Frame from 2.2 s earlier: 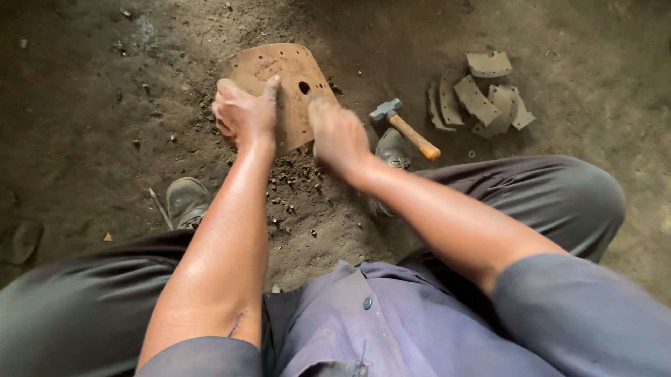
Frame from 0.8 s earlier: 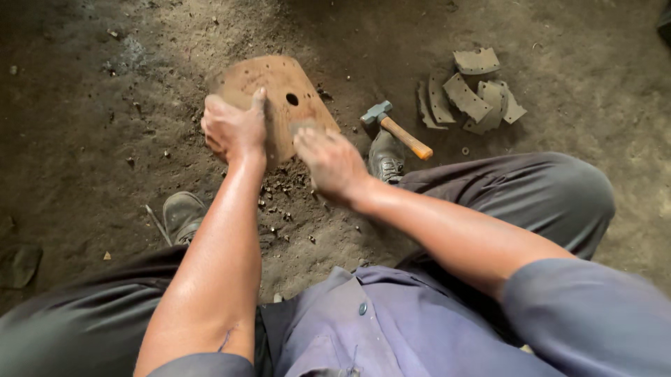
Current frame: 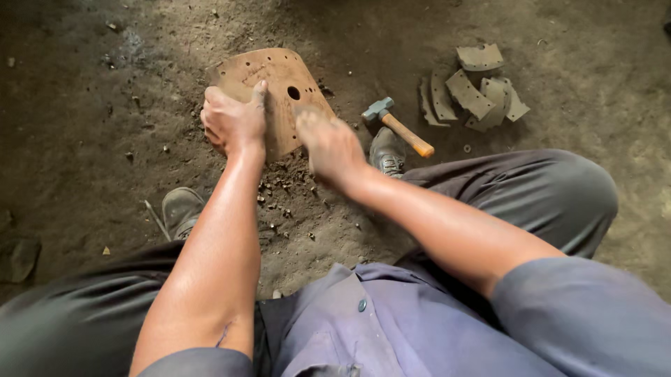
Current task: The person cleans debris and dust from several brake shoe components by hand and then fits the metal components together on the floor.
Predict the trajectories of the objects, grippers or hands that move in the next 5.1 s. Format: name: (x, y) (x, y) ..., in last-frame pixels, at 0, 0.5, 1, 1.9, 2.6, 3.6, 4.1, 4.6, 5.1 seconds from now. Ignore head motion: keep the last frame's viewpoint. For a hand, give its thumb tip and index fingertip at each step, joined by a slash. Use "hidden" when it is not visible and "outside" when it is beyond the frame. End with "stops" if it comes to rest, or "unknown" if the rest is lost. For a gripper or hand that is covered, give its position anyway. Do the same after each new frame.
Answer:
flat gray scraping piece: (305, 114) (313, 101) (314, 114) (313, 119) (292, 120) (288, 123) (286, 124) hidden hidden
right hand: (316, 140)/(300, 123) (316, 116)/(311, 116) (328, 139)/(319, 132) (317, 151)/(312, 126) (292, 151)/(285, 123) (314, 117)/(309, 102) (289, 160)/(281, 134) (323, 124)/(318, 109) (334, 118)/(329, 120)

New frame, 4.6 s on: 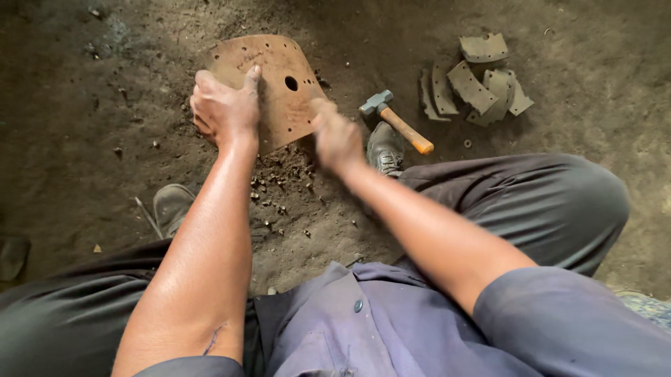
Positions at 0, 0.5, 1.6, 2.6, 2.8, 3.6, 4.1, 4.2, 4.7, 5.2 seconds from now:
rusty curved metal brake shoe: (268, 91) (267, 91) (271, 99) (272, 93) (273, 103) (269, 102) (270, 101) (268, 100) (279, 101) (276, 108)
flat gray scraping piece: hidden hidden (297, 67) (281, 73) (279, 35) (283, 65) (262, 58) (252, 33) (259, 48) (265, 62)
left hand: (259, 73)/(219, 86) (257, 73)/(218, 88) (232, 75)/(230, 90) (231, 68)/(241, 94) (238, 66)/(244, 92) (240, 68)/(243, 97) (230, 67)/(251, 92) (233, 63)/(247, 88) (238, 63)/(244, 94) (242, 77)/(240, 94)
right hand: (318, 114)/(314, 98) (331, 107)/(326, 109) (295, 85)/(285, 65) (276, 107)/(271, 80) (267, 56)/(267, 31) (277, 99)/(268, 71) (262, 89)/(248, 59) (248, 71)/(242, 41) (305, 86)/(310, 69) (302, 75)/(304, 68)

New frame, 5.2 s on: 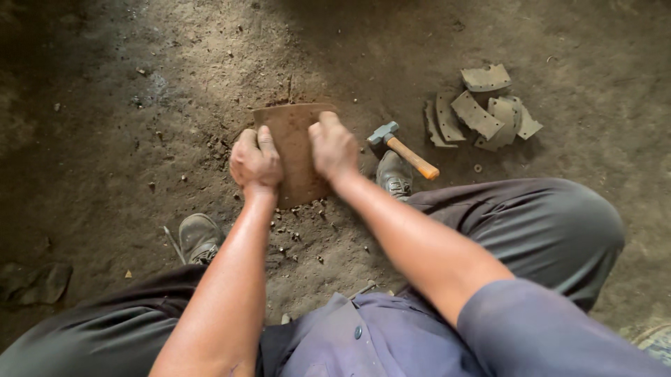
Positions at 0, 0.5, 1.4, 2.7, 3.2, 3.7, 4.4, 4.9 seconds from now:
flat gray scraping piece: (284, 112) (289, 122) hidden hidden hidden hidden hidden (323, 112)
left hand: (263, 127)/(262, 141) (259, 126)/(259, 142) (260, 130)/(260, 139) (260, 130)/(260, 144) (257, 131)/(262, 147) (258, 131)/(260, 143) (252, 135)/(256, 145) (254, 139)/(256, 151)
right hand: (316, 121)/(319, 114) (294, 139)/(305, 137) (293, 138)/(294, 128) (324, 110)/(325, 117) (319, 111)/(327, 105) (293, 119)/(298, 109) (310, 115)/(309, 103) (314, 117)/(316, 103)

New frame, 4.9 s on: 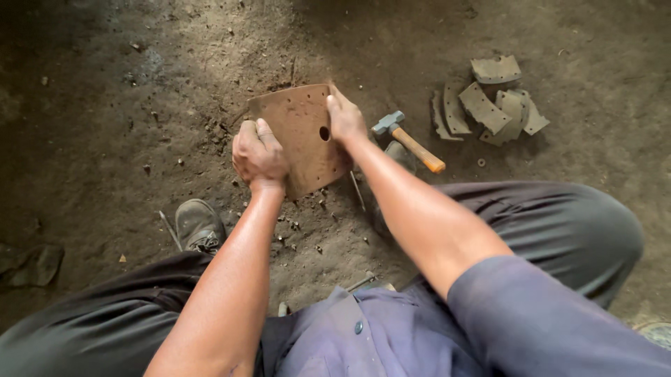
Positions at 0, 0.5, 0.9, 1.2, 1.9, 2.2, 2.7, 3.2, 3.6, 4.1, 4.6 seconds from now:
rusty curved metal brake shoe: (297, 138) (295, 134) (290, 131) (301, 128) (314, 162) (306, 180) (313, 194) (302, 139) (282, 137) (290, 141) (314, 157)
flat gray scraping piece: (334, 93) (352, 130) (353, 137) (365, 139) (369, 139) (352, 136) (343, 143) (346, 107) (321, 104) (330, 100) (306, 101)
left hand: (261, 120)/(262, 133) (251, 117)/(254, 132) (245, 116)/(249, 132) (277, 107)/(230, 100) (309, 146)/(287, 147) (286, 155)/(273, 175) (282, 179)/(278, 184) (274, 142)/(278, 148) (306, 178)/(302, 198) (326, 187)/(319, 197) (362, 185)/(353, 186)
right hand: (325, 98)/(327, 82) (344, 128)/(343, 116) (349, 140)/(346, 130) (362, 138)/(359, 137) (358, 140)/(356, 142) (341, 142)/(341, 136) (340, 161)/(346, 157) (339, 108)/(340, 104) (315, 109)/(317, 99) (317, 99)/(319, 100) (309, 111)/(314, 96)

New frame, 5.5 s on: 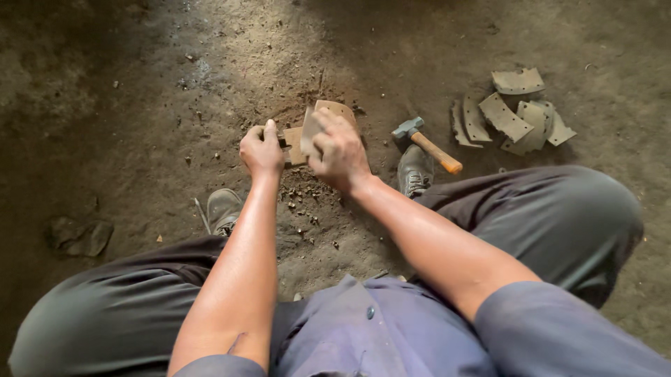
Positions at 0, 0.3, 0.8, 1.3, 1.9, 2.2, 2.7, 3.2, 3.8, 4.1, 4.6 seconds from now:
flat gray scraping piece: (311, 128) (308, 145) (308, 149) (309, 124) (302, 153) (305, 121) (301, 127) (309, 157) (300, 123) (305, 148) (302, 130)
right hand: (315, 146)/(319, 146) (315, 161)/(310, 124) (314, 160)/(307, 145) (302, 143)/(301, 119) (306, 180)/(293, 152) (294, 143)/(291, 118) (301, 151)/(293, 125) (315, 183)/(299, 152) (295, 148)/(290, 123) (303, 168)/(296, 142) (301, 155)/(294, 128)

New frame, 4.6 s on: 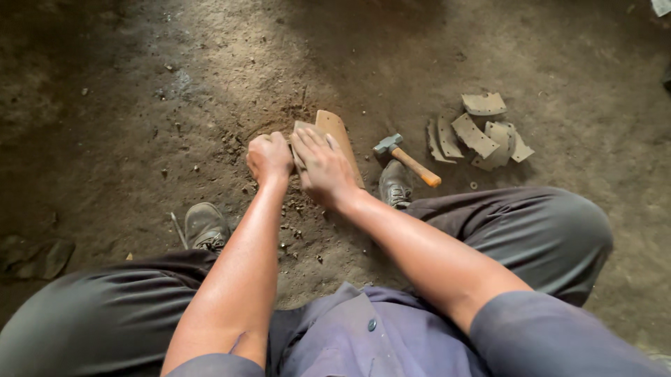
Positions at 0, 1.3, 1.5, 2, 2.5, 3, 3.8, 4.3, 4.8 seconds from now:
rusty curved metal brake shoe: (331, 141) (333, 142) (327, 142) (322, 143) (320, 144) (321, 143) (316, 147) stops
flat gray scraping piece: (304, 137) (303, 131) (309, 162) (315, 135) (316, 131) (320, 152) (321, 142) (324, 157) (324, 152)
left hand: (275, 133)/(280, 145) (272, 132)/(277, 142) (269, 133)/(277, 149) (270, 134)/(277, 149) (268, 132)/(274, 147) (267, 131)/(271, 146) (263, 137)/(272, 155) stops
right hand: (302, 162)/(296, 135) (298, 156)/(292, 130) (307, 181)/(301, 155) (306, 158)/(306, 132) (308, 151)/(310, 125) (313, 166)/(312, 144) (314, 156)/(316, 132) (319, 178)/(320, 154) (319, 172)/(318, 145)

